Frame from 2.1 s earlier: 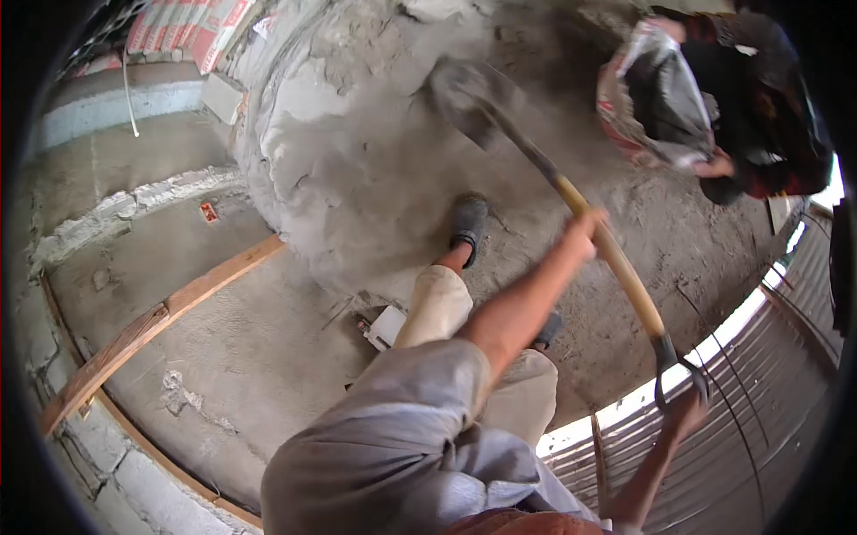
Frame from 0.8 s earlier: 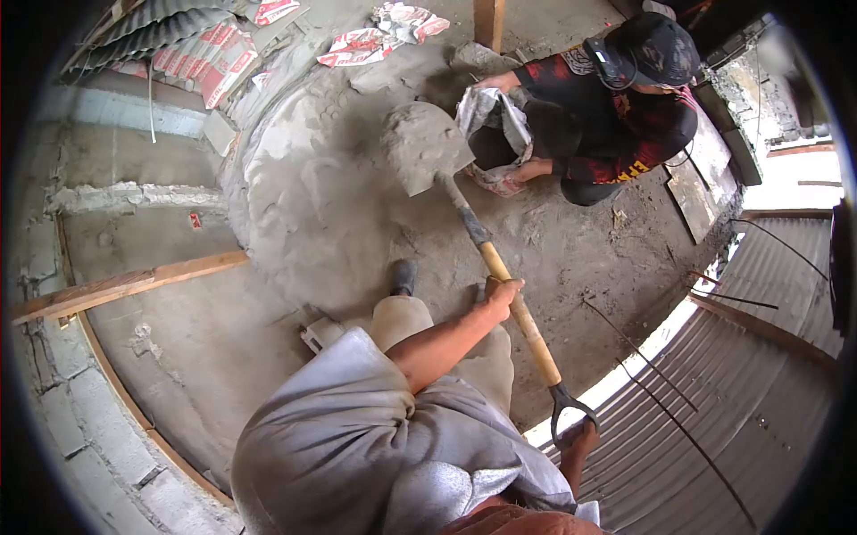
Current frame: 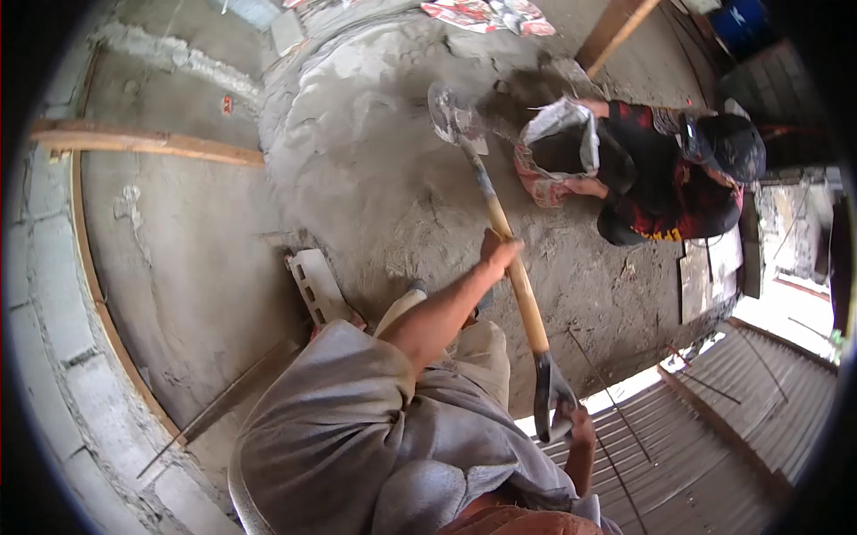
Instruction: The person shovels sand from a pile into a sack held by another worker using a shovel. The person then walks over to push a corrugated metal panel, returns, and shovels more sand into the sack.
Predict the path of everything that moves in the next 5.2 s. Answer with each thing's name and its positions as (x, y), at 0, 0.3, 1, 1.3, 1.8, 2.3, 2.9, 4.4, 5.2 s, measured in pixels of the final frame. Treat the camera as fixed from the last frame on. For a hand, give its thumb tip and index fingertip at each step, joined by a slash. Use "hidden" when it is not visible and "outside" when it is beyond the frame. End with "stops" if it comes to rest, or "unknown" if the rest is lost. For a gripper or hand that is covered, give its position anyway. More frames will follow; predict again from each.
shovel with wooden shaft and black D-grip: (498, 221) (416, 198) (319, 212) (310, 199) (320, 233) (364, 136) (373, 174) (370, 186) (378, 172)
left hand: (520, 239)/(506, 234) (417, 221)/(422, 225) (289, 261)/(288, 258) (255, 273)/(252, 269) (262, 359)/(262, 362) (309, 211)/(308, 214) (278, 297)/(279, 291) (307, 299)/(311, 297) (296, 293)/(295, 291)
right hand: (566, 401)/(560, 400) (472, 290)/(455, 292) (345, 214)/(344, 234) (329, 199)/(333, 207) (327, 245)/(330, 248) (376, 130)/(378, 130) (367, 178)/(369, 181) (369, 201)/(371, 207) (367, 178)/(370, 180)

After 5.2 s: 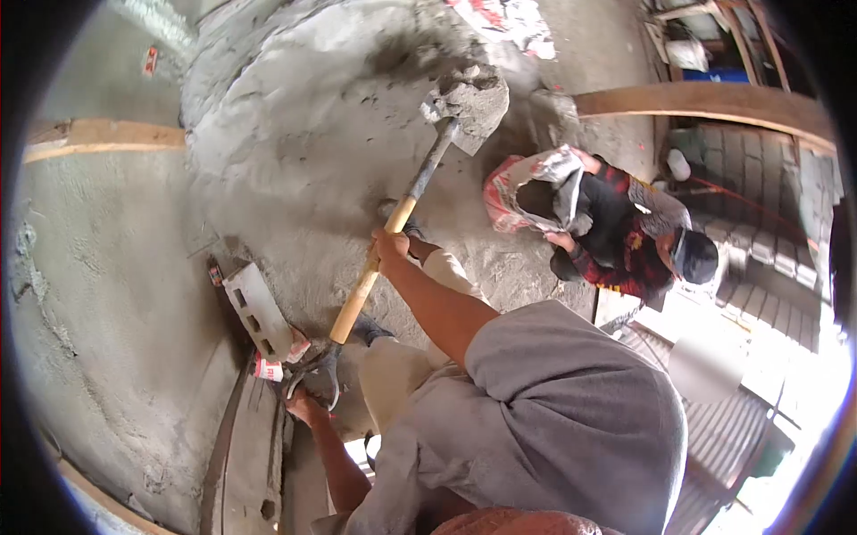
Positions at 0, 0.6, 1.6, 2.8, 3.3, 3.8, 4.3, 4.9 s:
shovel with wooden shaft and black D-grip: (395, 225) (467, 282) (330, 171) (441, 261) (446, 257) (342, 283) (358, 167) (407, 248)
left hand: (299, 379)/(292, 371) (355, 392)/(339, 386) (307, 340)/(304, 341) (300, 387)/(289, 376) (294, 389)/(284, 386) (325, 457)/(327, 456) (315, 303)/(308, 304) (311, 408)/(307, 399)
right hand: (374, 227)/(379, 230) (474, 234)/(471, 241) (320, 180)/(322, 188) (425, 244)/(425, 248) (442, 226)/(437, 235) (326, 297)/(331, 299) (348, 170)/(351, 172) (384, 251)/(387, 255)

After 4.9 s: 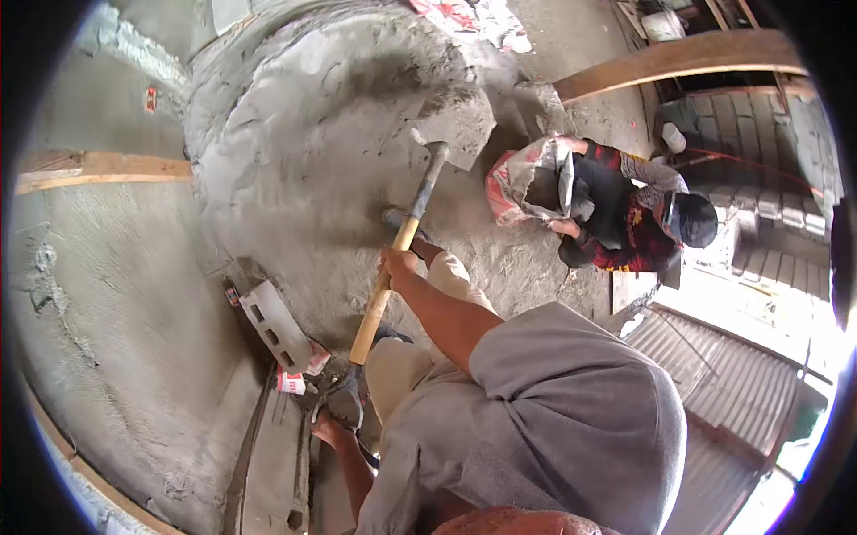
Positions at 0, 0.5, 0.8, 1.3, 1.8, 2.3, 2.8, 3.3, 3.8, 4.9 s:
shovel with wooden shaft and black D-grip: (403, 241) (464, 262) (454, 241) (350, 294) (349, 174) (388, 220) (460, 237) (489, 217) (495, 224) (592, 234)
left hand: (324, 403)/(320, 395) (352, 373)/(339, 367) (339, 397)/(325, 398) (341, 461)/(340, 460) (299, 279)/(295, 279) (316, 376)/(314, 371) (327, 353)/(322, 350) (398, 281)/(384, 278) (412, 307)/(394, 300) (632, 350)/(635, 321)
right hand: (383, 247)/(386, 251) (475, 220)/(472, 227) (451, 213)/(446, 219) (340, 312)/(342, 314) (347, 174)/(349, 175) (371, 226)/(376, 228) (451, 219)/(451, 223) (477, 195)/(477, 200) (474, 202)/(475, 207) (570, 190)/(563, 194)

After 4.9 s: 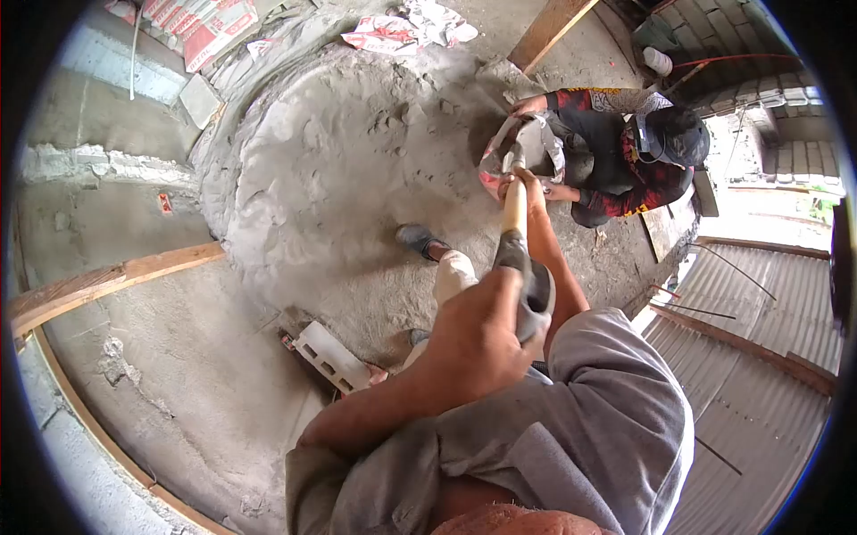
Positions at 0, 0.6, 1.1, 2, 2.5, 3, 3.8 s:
shovel with wooden shaft and black D-grip: (516, 201) (448, 231) (323, 262) (378, 219) (406, 245) (433, 224) (394, 414)
left hand: (524, 311)/(507, 282) (421, 388)/(429, 376) (282, 428)/(270, 426) (345, 320)/(343, 323) (336, 391)/(332, 387) (334, 314)/(325, 309) (420, 521)/(401, 508)
right hand: (515, 161)/(510, 167) (453, 186)/(449, 192) (331, 231)/(331, 238) (380, 211)/(385, 213) (396, 246)/(400, 249) (456, 189)/(454, 196) (385, 347)/(383, 349)

